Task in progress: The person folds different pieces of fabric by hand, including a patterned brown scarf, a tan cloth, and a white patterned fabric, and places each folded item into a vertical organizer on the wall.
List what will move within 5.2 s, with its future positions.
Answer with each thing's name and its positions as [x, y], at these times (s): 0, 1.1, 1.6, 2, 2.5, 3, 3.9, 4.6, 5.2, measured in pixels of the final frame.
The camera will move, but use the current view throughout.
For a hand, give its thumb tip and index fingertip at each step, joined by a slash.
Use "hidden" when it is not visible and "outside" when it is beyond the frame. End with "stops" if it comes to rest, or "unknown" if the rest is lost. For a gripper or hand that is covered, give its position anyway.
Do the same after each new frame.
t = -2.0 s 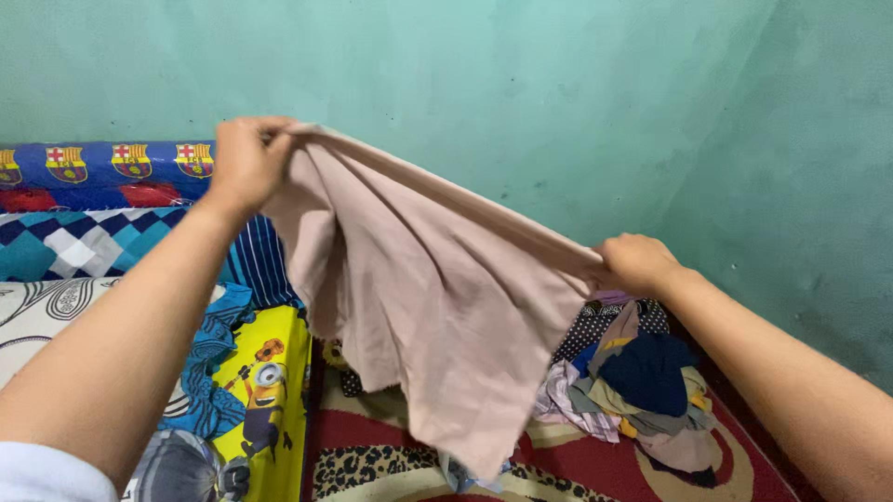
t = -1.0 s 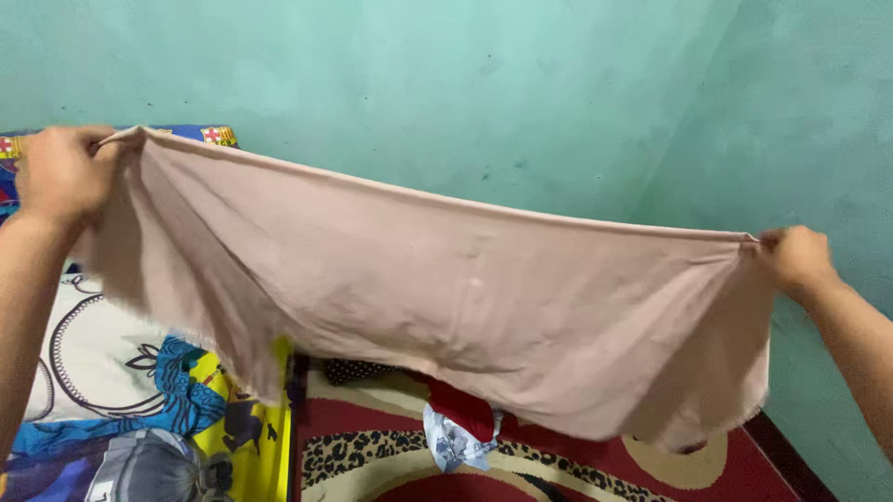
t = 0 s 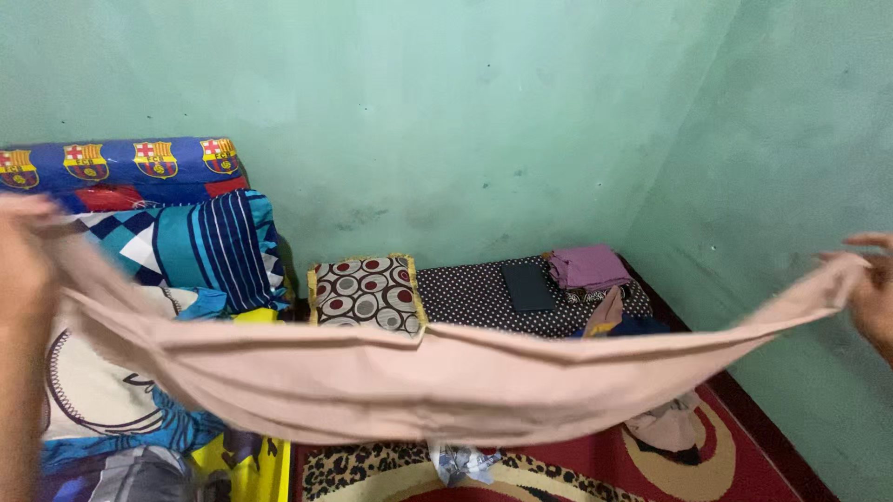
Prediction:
tan cloth: [440, 383] [485, 344] [501, 316] [508, 297] [498, 318] [474, 309] [475, 300] [474, 346] [462, 338]
left hand: [93, 209]/[110, 212] [491, 243]/[496, 219] [354, 283]/[365, 270] [308, 241]/[329, 239] [311, 247]/[305, 242] [269, 205]/[254, 197] [204, 206]/[211, 204] [438, 200]/[444, 215] [462, 215]/[476, 204]

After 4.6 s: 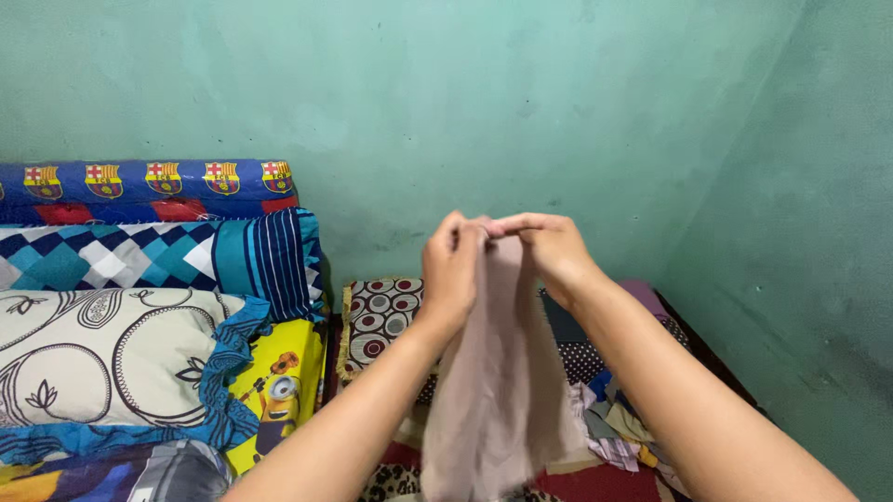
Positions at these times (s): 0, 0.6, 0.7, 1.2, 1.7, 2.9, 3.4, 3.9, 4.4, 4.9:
tan cloth: [495, 370] [484, 359] [483, 366] [496, 354] [409, 296] [404, 313] [477, 307] [475, 301] [478, 318] [465, 294]
left hand: [468, 225]/[473, 240] [491, 241]/[505, 231] [496, 257]/[500, 230] [390, 301]/[376, 297] [340, 205]/[324, 202] [417, 168]/[406, 162] [436, 181]/[432, 164] [448, 148]/[442, 170] [477, 148]/[474, 166] [478, 131]/[486, 138]
right hand: [524, 231]/[499, 231] [500, 240]/[490, 235] [497, 236]/[485, 233] [556, 214]/[540, 217] [535, 227]/[532, 227] [448, 354]/[431, 329] [528, 211]/[512, 209] [533, 174]/[546, 144] [515, 153]/[518, 168] [523, 180]/[514, 160]

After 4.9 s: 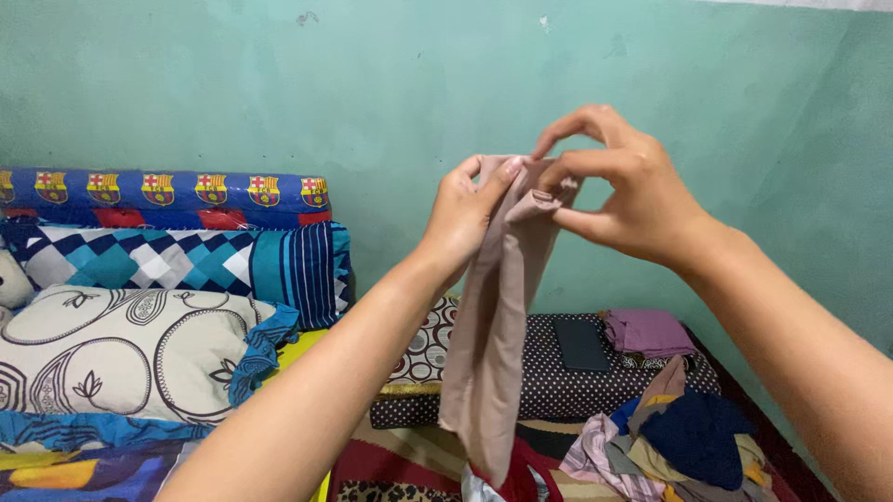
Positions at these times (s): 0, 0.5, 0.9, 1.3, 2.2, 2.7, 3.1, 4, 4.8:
tan cloth: [495, 314] [501, 330] [449, 307] [368, 257] [294, 331] outside hidden hidden hidden
left hand: [513, 159]/[521, 166] [477, 169]/[496, 170] [417, 187]/[424, 161] [371, 263]/[339, 238] outside outside unknown
right hand: [555, 206]/[546, 188] [499, 192]/[497, 175] [435, 198]/[443, 153] [347, 157]/[347, 131] [144, 92]/[131, 45] unknown

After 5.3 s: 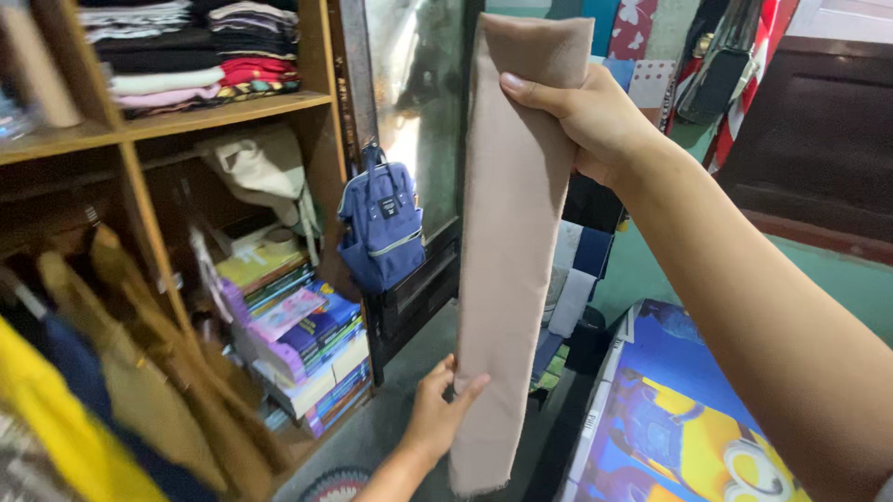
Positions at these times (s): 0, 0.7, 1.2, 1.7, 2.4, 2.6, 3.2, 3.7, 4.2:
tan cloth: [511, 251] [505, 222] [534, 243] [555, 228] [536, 233] [532, 241] [527, 262] [526, 247] [529, 249]
left hand: [485, 382]/[482, 378] [443, 326]/[442, 328] [465, 297]/[467, 289] [498, 301]/[497, 288] [525, 267]/[523, 272] [526, 255]/[528, 257] [518, 254]/[520, 258] [520, 258]/[521, 264] [515, 269]/[518, 270]
right hand: [508, 82]/[504, 75] [547, 110]/[552, 123] [592, 165]/[593, 175] [596, 163]/[598, 152] [555, 215]/[543, 190] [552, 226]/[550, 217] [556, 259]/[559, 261] [539, 232]/[536, 239] [545, 222]/[559, 227]

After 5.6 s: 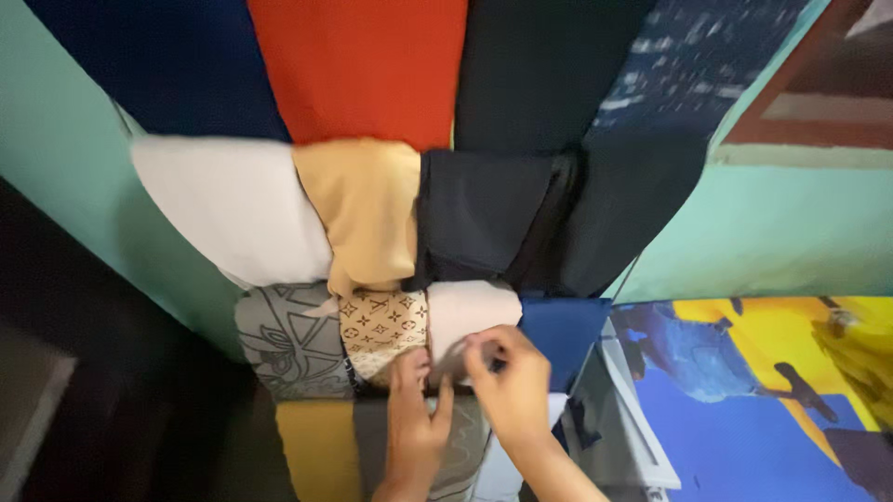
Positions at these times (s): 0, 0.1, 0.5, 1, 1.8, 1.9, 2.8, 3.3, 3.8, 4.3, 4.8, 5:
tan cloth: [472, 318] [464, 328] [459, 319] [475, 362] hidden hidden hidden hidden hidden hidden hidden hidden
left hand: [445, 376]/[429, 355] [439, 350]/[419, 330] [437, 321]/[431, 291] [472, 385]/[423, 336] outside outside unknown
right hand: [467, 342]/[475, 333] [491, 327]/[507, 314] [489, 313]/[475, 297] [506, 396]/[510, 336] unknown

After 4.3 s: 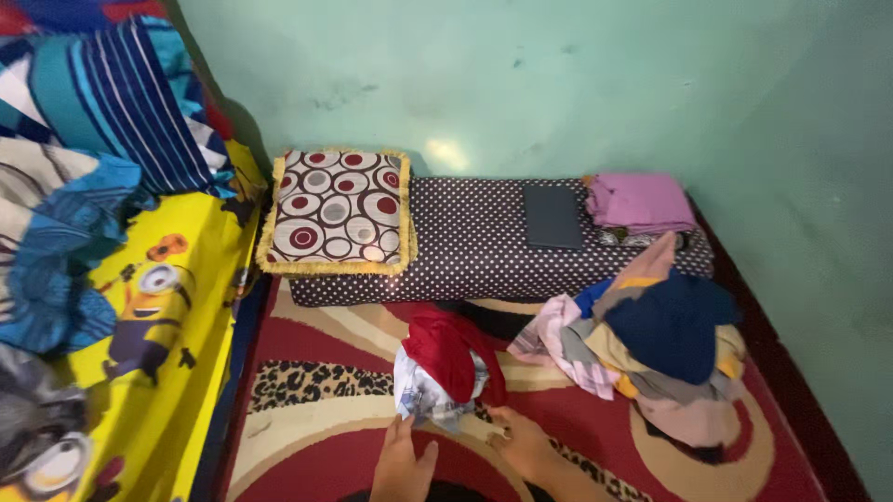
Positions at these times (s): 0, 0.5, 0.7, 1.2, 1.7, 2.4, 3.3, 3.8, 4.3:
red cloth: [449, 349] [449, 349] [449, 349] [469, 350] [601, 327] outside outside outside [751, 323]
left hand: [433, 445]/[409, 413] [449, 392]/[433, 376] [444, 384]/[435, 367] [465, 319]/[467, 303] [611, 346]/[604, 324] [867, 259]/[808, 278] outside [872, 161]/[854, 172] [569, 155]/[575, 154]
right hand: [493, 437]/[492, 416] [474, 367]/[482, 349] [476, 335]/[484, 319] [484, 320]/[483, 313] [605, 318]/[608, 320] outside outside outside outside

